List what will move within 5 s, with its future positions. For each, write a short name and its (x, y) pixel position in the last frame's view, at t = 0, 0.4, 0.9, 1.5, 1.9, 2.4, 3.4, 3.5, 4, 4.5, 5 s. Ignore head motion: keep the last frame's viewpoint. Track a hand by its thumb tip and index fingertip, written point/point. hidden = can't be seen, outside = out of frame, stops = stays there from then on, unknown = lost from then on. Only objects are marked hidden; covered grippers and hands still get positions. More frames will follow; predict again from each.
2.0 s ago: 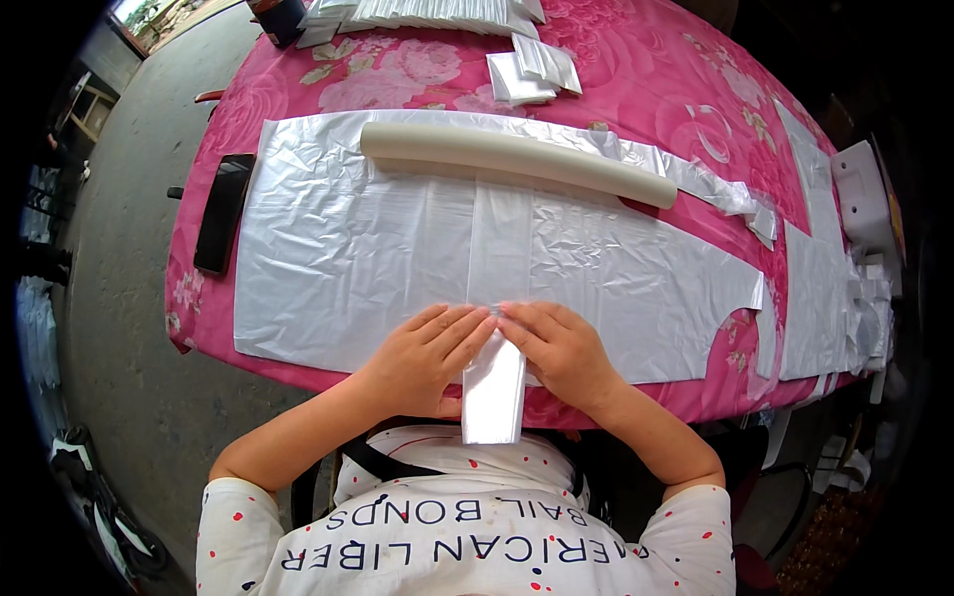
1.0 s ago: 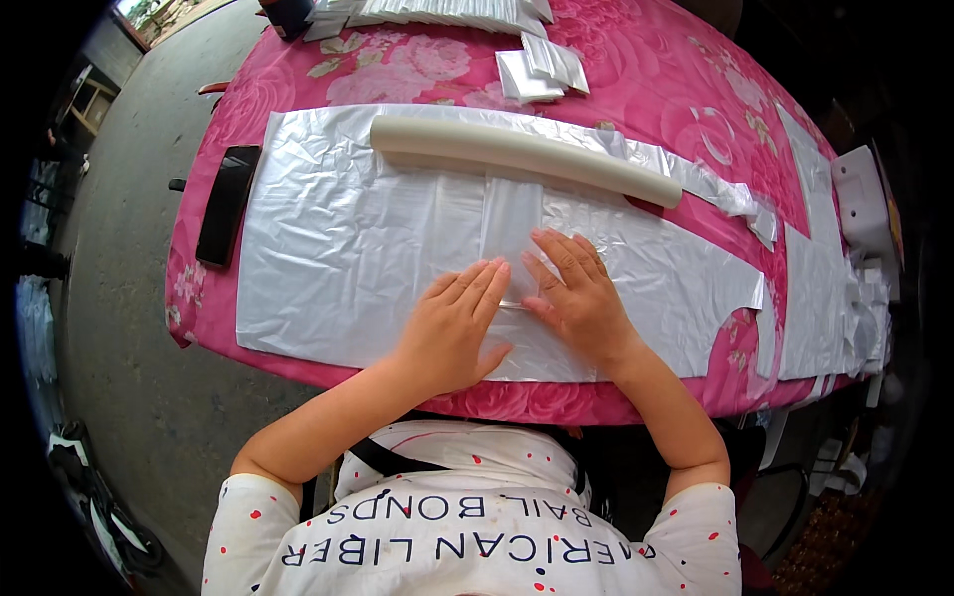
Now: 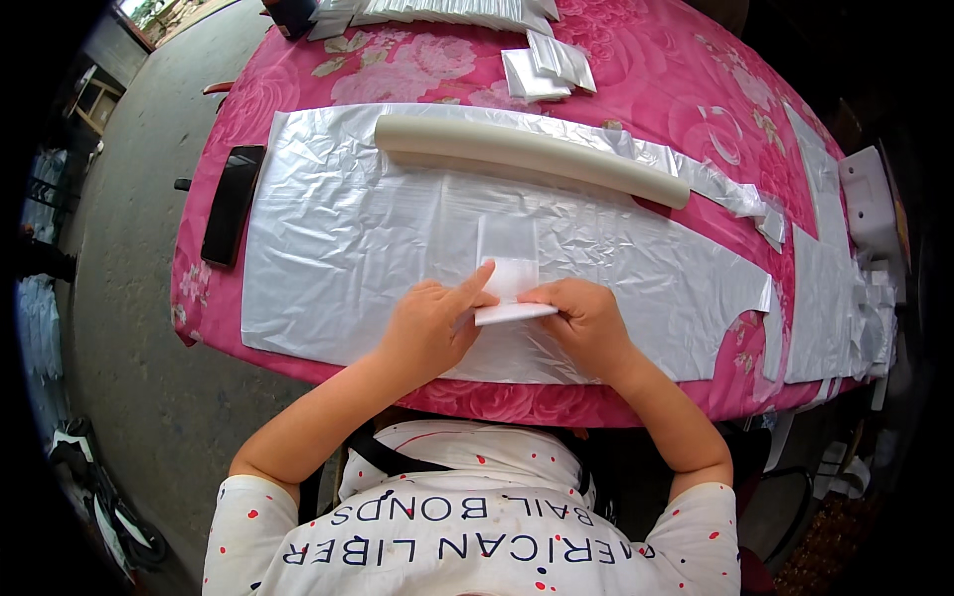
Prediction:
cream-colored tube: (537, 152) (537, 152) (537, 152) (537, 152) (537, 152) (537, 152) (550, 190) (565, 208) (578, 266) (590, 265) (590, 277)
folded white plastic bag: (508, 276) (506, 259) (509, 262) (506, 258) (401, 370) (469, 269) (588, 72) stops
left hand: (474, 317)/(485, 266) (482, 272)/(456, 215) (535, 316)/(508, 223) (478, 364)/(473, 305) (394, 418)/(408, 409) (410, 414)/(414, 390) (478, 397)/(491, 370) (513, 378)/(529, 346) (586, 355)/(599, 284) (610, 365)/(618, 296) (605, 384)/(614, 320)
right hand: (534, 312)/(525, 300) (524, 268)/(535, 288) (522, 269)/(536, 288) (495, 282)/(503, 230) (370, 402)/(364, 337) (495, 263)/(499, 248) (648, 268)/(656, 220) (646, 309)/(655, 258) (604, 359)/(610, 321) (705, 322)/(718, 286) (772, 326)/(776, 314)

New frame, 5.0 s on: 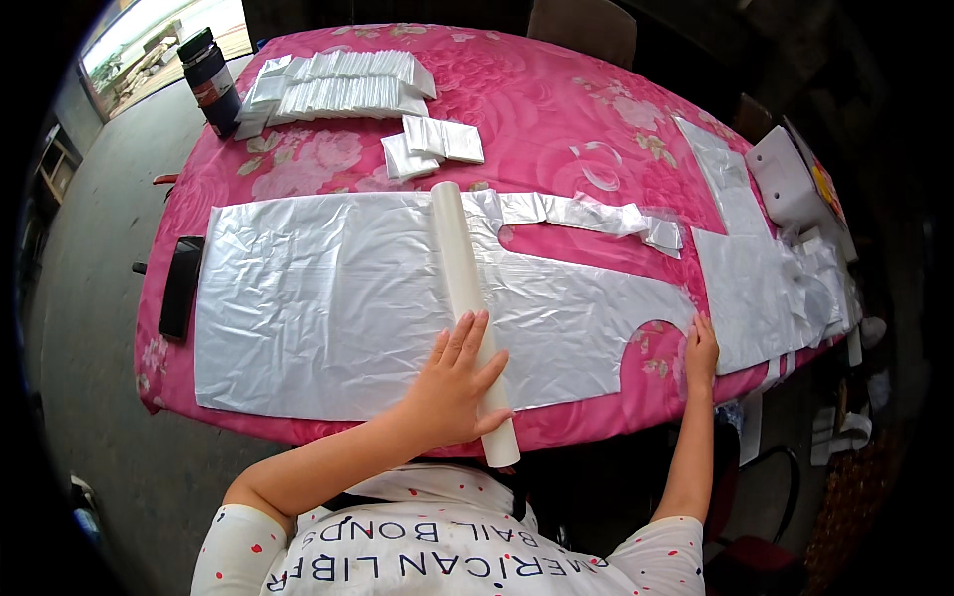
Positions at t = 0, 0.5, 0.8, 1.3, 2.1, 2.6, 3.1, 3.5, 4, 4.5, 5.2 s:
cream-colored tube: (473, 320) (485, 337) (484, 337) (481, 336) (487, 354) (482, 349) (482, 349) (482, 349) (482, 349) (480, 345) (262, 337)
translucent white plastic bag: (391, 302) (398, 304) (395, 305) (391, 306) (393, 305) (394, 304) (393, 302) (391, 298) (389, 293) (390, 298) (294, 317)
left hand: (506, 412)/(503, 355) (518, 432)/(514, 376) (513, 384)/(517, 364) (251, 334)/(253, 338) (460, 346)/(464, 298) unknown
right hand: (694, 328)/(696, 315) (685, 324)/(689, 320) (507, 399)/(508, 372) (483, 453)/(517, 436) (480, 463)/(501, 462) (491, 206)/(487, 237) (677, 180)/(665, 163) (270, 264)/(283, 253) (322, 400)/(293, 339) (497, 378)/(485, 333) (265, 339)/(253, 311)

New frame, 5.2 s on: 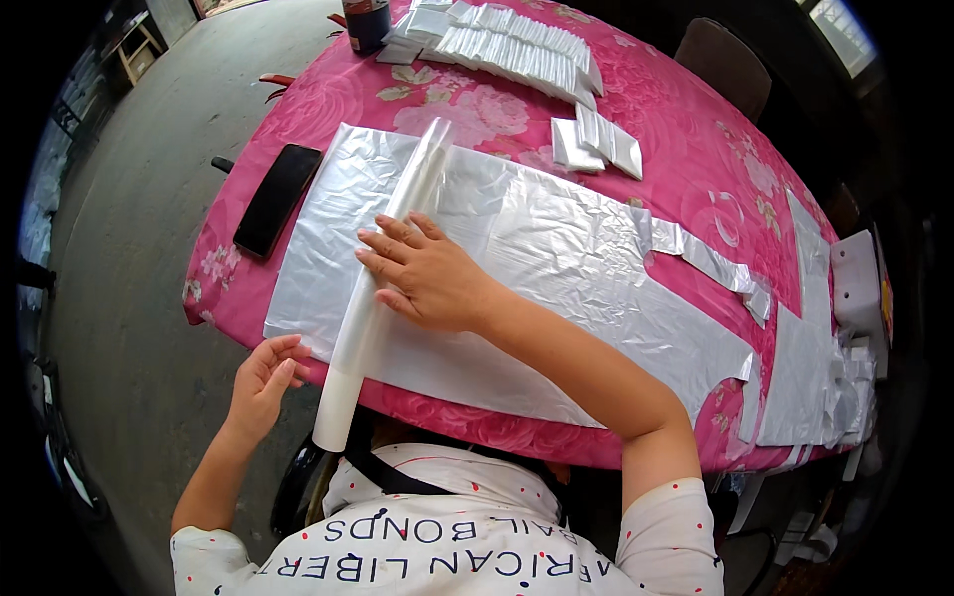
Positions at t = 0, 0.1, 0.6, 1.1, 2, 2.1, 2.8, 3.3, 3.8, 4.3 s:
cream-colored tube: (374, 283) (353, 275) (352, 273) (485, 264) (442, 385) (442, 386) (436, 394) (433, 395) (431, 397) (423, 411)
translucent white plastic bag: (380, 261) (360, 255) (364, 241) (500, 239) (476, 360) (475, 359) (474, 365) (472, 363) (484, 359) (496, 351)
left hand: (290, 361)/(297, 339) (294, 376)/(292, 345) (316, 425)/(355, 381) (429, 377)/(439, 361) (375, 444)/(401, 474) (371, 442)/(401, 473) (368, 472)/(396, 471) (363, 476)/(397, 471) (363, 480)/(399, 472) (346, 484)/(384, 477)
right hand: (380, 288)/(370, 251) (342, 273)/(327, 239) (344, 211)/(363, 185) (455, 252)/(479, 227) (546, 299)/(550, 263) (549, 304)/(551, 257) (581, 264)/(570, 269) (545, 291)/(545, 304) (581, 254)/(570, 295) (594, 264)/(595, 278)

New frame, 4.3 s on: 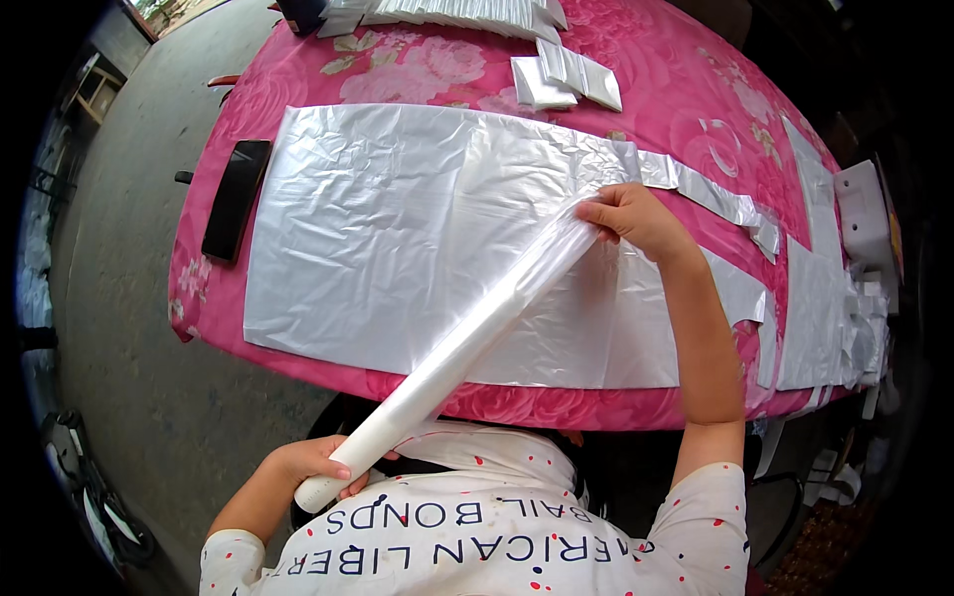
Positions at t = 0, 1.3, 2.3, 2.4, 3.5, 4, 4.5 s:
cream-colored tube: (417, 390) (510, 324) (697, 314) (693, 313) (630, 269) (656, 286) (520, 322)
translucent white plastic bag: (484, 316) (526, 241) (509, 265) (509, 264) (510, 282) (517, 289) (518, 274)
left hand: (348, 479)/(390, 463) (467, 429)/(493, 363) (515, 320)/(502, 246) (518, 310)/(504, 239) (489, 395)/(529, 342) (469, 431)/(516, 368) (495, 418)/(531, 377)
right hand: (578, 209)/(583, 224) (570, 159)/(563, 160) (692, 317)/(716, 287) (688, 320)/(712, 290) (612, 296)/(638, 247) (641, 293)/(663, 255) (510, 337)/(496, 293)

